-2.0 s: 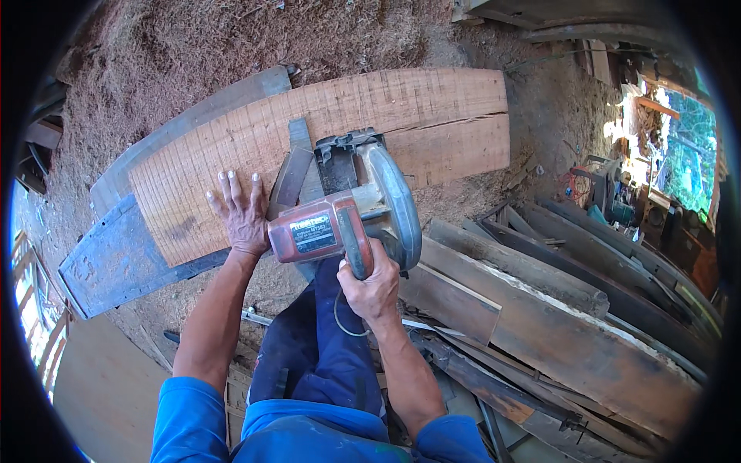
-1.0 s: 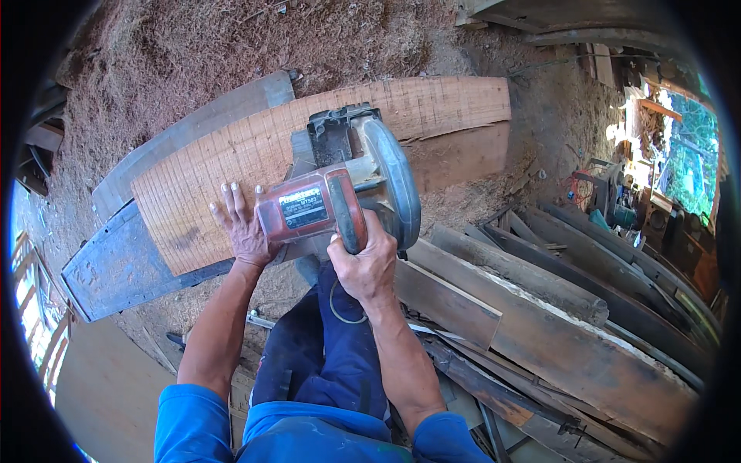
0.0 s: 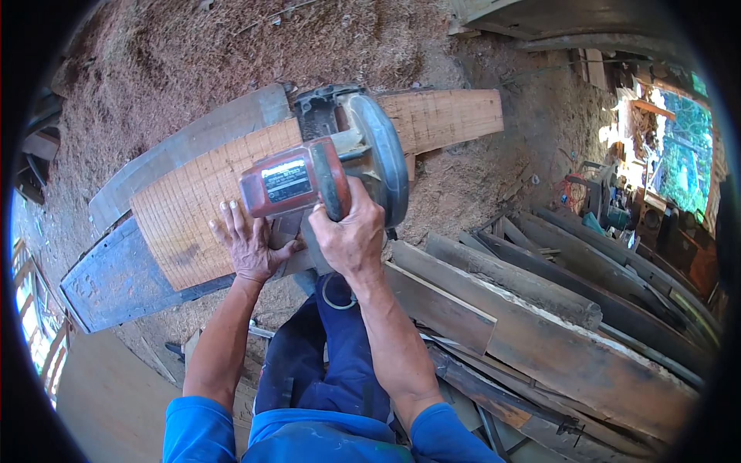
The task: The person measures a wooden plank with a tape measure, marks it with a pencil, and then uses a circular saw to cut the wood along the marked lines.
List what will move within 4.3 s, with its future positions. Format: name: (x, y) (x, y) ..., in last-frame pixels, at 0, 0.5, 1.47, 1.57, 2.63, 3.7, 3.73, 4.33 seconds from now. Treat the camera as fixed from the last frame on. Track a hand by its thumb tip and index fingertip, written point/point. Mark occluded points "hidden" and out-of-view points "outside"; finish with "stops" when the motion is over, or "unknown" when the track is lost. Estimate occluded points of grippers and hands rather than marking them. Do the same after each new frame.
circular saw: (333, 168) (361, 147) (426, 203) (460, 222) (482, 197) (470, 201) stops
wide light wooden plank: (232, 191) (210, 220) (239, 186) (259, 184) (257, 202) (257, 198) (258, 199) (97, 365)
wooden try square: (292, 237) (293, 235) (295, 230) (303, 223) (274, 251) (296, 264) (295, 273) (272, 372)
left hand: (299, 247)/(262, 203) (279, 236)/(251, 202) (288, 238)/(248, 193) (294, 237)/(251, 193) (277, 264)/(231, 216) (295, 286)/(267, 277) (293, 295)/(264, 285) (272, 378)/(249, 374)
right hand: (321, 203)/(328, 191) (290, 168)/(310, 158) (387, 203)/(399, 156) (457, 224)/(464, 188) (459, 214)/(457, 208) (358, 184)/(351, 173) (358, 182)/(351, 173) (170, 431)/(136, 365)

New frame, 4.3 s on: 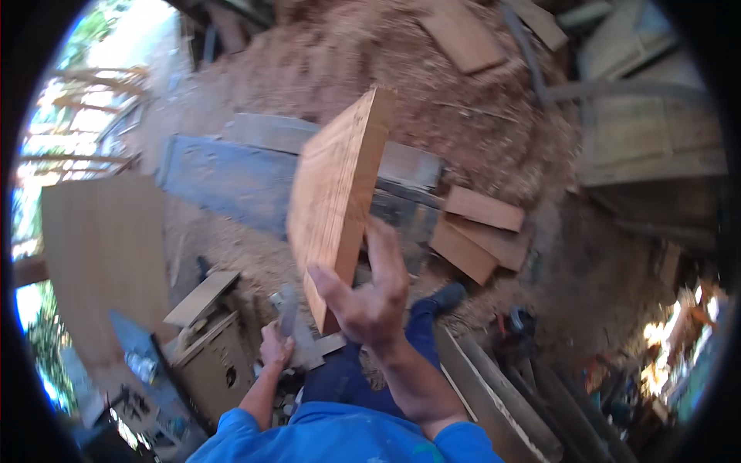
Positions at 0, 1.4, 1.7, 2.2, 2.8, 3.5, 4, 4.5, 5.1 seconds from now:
wide light wooden plank: (333, 197) (167, 274) (176, 284) (177, 290) (192, 317) (217, 334) (217, 333) (222, 334) (222, 327)
wooden try square: (298, 336) (114, 341) (128, 345) (134, 345) (167, 371) (205, 416) (195, 412) (195, 411) (188, 403)
left hand: (293, 340)/(278, 323) (108, 291)/(115, 256) (113, 307)/(121, 285) (114, 318)/(125, 304) (144, 365)/(155, 347) (201, 422)/(207, 413) (189, 413)/(197, 408) (193, 414)/(198, 406) (189, 413)/(194, 400)
right hand: (328, 264)/(365, 221) (182, 346)/(177, 313) (188, 362)/(177, 324) (195, 364)/(178, 331) (225, 368)/(206, 345) (263, 343)/(238, 325) (263, 339)/(235, 324) (273, 341)/(244, 326) (276, 338)/(244, 321)

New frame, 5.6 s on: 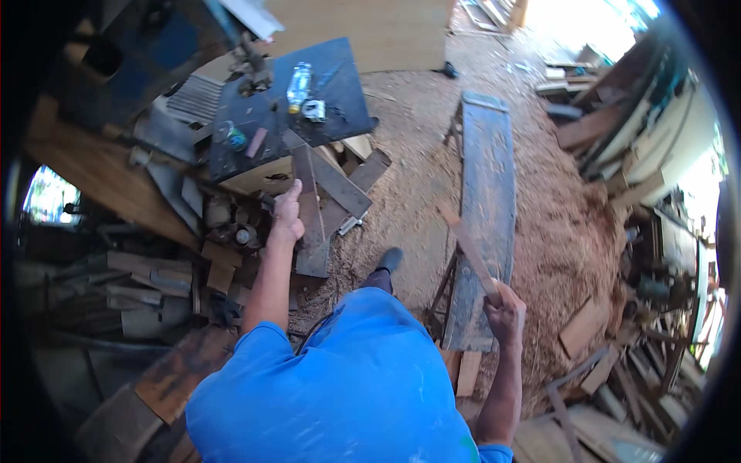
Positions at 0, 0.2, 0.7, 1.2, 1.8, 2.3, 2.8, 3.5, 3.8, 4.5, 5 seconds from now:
wide light wooden plank: (470, 252) (486, 244) (502, 235) (502, 227) (476, 213) (477, 217) (472, 227) (459, 230) (458, 229) (462, 243) (478, 261)
wooden try square: (324, 194) (323, 188) (359, 101) (345, 56) (314, 60) stops
clear plastic bottle with yellow cap: (299, 87) (299, 87) (299, 87) (299, 87) (299, 87) (301, 89) (270, 107) (253, 110) (257, 109) (264, 115) (264, 115)
left hand: (297, 181)/(306, 183) (296, 175)/(303, 176) (334, 92)/(337, 101) (315, 53)/(320, 53) (304, 73)/(291, 72) (313, 91)/(301, 95) (273, 120)/(265, 115) (276, 122)/(273, 119) (283, 122)/(279, 116) (427, 208)/(426, 234) (470, 245)/(471, 253)
right hand: (490, 303)/(496, 284) (504, 294)/(509, 279) (523, 285)/(531, 290) (508, 284)/(515, 280) (495, 271)/(504, 254) (505, 274)/(509, 258) (505, 280)/(505, 254) (499, 281)/(496, 259) (497, 283)/(495, 255) (499, 293)/(499, 269) (514, 324)/(516, 308)

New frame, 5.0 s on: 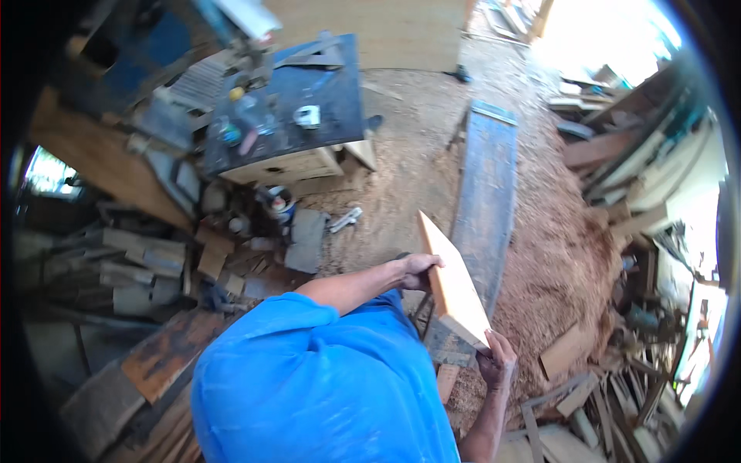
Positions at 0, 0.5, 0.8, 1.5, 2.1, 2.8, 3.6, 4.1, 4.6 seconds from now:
wide light wooden plank: (454, 281) (500, 211) (484, 222) (486, 241) (492, 235) (493, 258) (491, 272) stops
long grey plywood guide board: hidden (475, 255) (475, 255) (475, 255) (475, 255) (475, 255) (471, 237) (488, 205) (501, 266)
left hand: (447, 265)/(449, 270) (486, 219)/(489, 222) (468, 237)/(469, 238) (467, 246)/(455, 245) (473, 238)/(468, 224) (483, 207)/(482, 185) (475, 241)/(488, 230) (480, 252)/(486, 239) (482, 257)/(488, 251)
right hand: (484, 349)/(488, 334) (446, 365)/(455, 357) (418, 364)/(422, 362) (411, 349)/(414, 347) (418, 355)/(422, 352) (499, 311)/(504, 312) (473, 322)/(487, 321) (474, 325)/(480, 326) (514, 333)/(515, 335)

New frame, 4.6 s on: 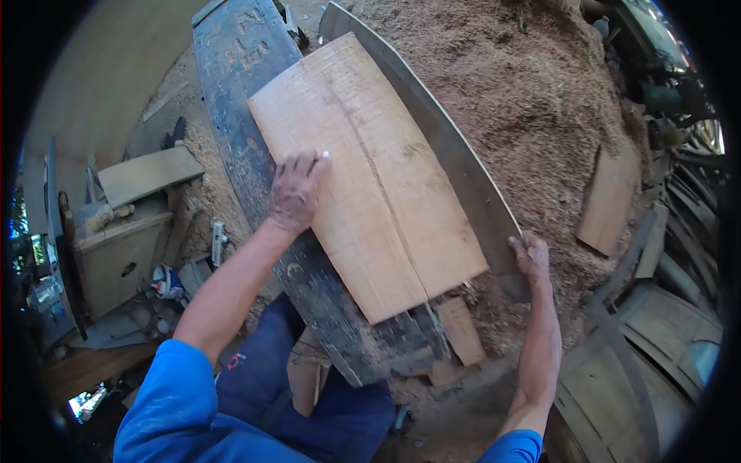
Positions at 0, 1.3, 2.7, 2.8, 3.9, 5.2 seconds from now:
wide light wooden plank: (370, 179) (406, 175) stops
long grey plywood guide board: (446, 139) (315, 193) (317, 181) (316, 180) (316, 193) (317, 186)
left hand: (322, 178)/(325, 158) (269, 145)/(280, 142) (284, 143)/(278, 148) (283, 142)/(277, 148) (285, 138)/(260, 124) (367, 237)/(336, 158)
right hand: (514, 241)/(520, 241) (404, 333)/(430, 318) (414, 307)/(429, 298) (414, 307)/(428, 298) (401, 294)/(414, 295) (416, 304)/(431, 295)

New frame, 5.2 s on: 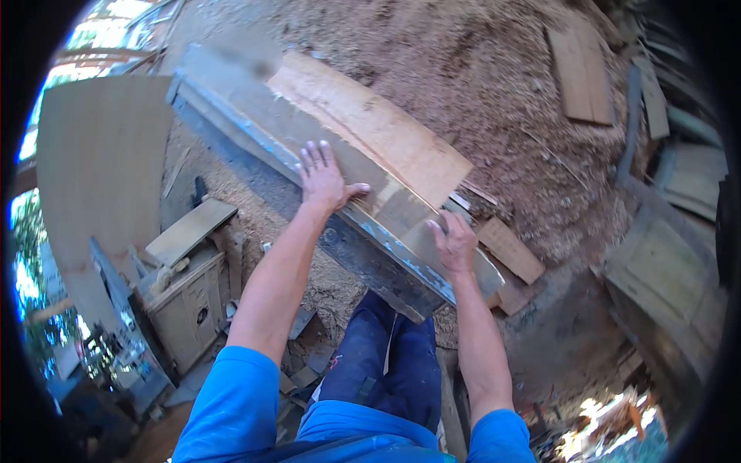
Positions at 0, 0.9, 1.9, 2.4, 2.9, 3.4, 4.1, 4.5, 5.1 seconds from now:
long grey plywood guide board: (330, 179) (334, 177) (331, 175) (327, 168) (325, 169) (347, 173) (347, 173) (343, 174) (348, 180)
left hand: (369, 188)/(319, 142) (365, 188)/(317, 143) (337, 155)/(333, 133) (345, 147)/(337, 130) (344, 148)/(338, 128) (357, 174)/(330, 137) (360, 185)/(329, 135) stops

